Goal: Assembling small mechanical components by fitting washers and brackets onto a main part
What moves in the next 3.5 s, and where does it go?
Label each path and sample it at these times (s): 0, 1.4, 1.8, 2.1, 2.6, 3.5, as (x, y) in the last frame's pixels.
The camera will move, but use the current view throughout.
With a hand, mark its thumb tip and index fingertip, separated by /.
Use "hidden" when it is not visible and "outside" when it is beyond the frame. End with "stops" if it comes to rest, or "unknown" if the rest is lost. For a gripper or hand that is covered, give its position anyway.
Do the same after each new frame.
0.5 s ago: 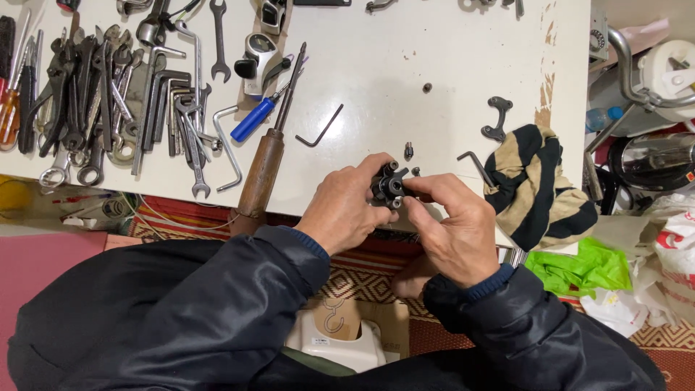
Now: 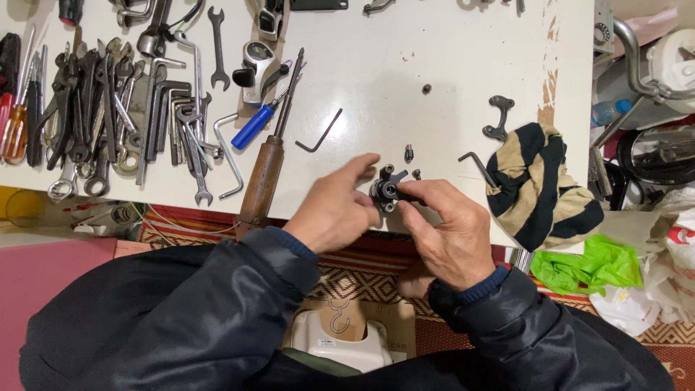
left hand: (384, 226)/(377, 161) (386, 183)/(381, 178) (387, 183)/(383, 176) (386, 184)/(383, 179) (385, 186)/(384, 179) (396, 210)/(374, 164)

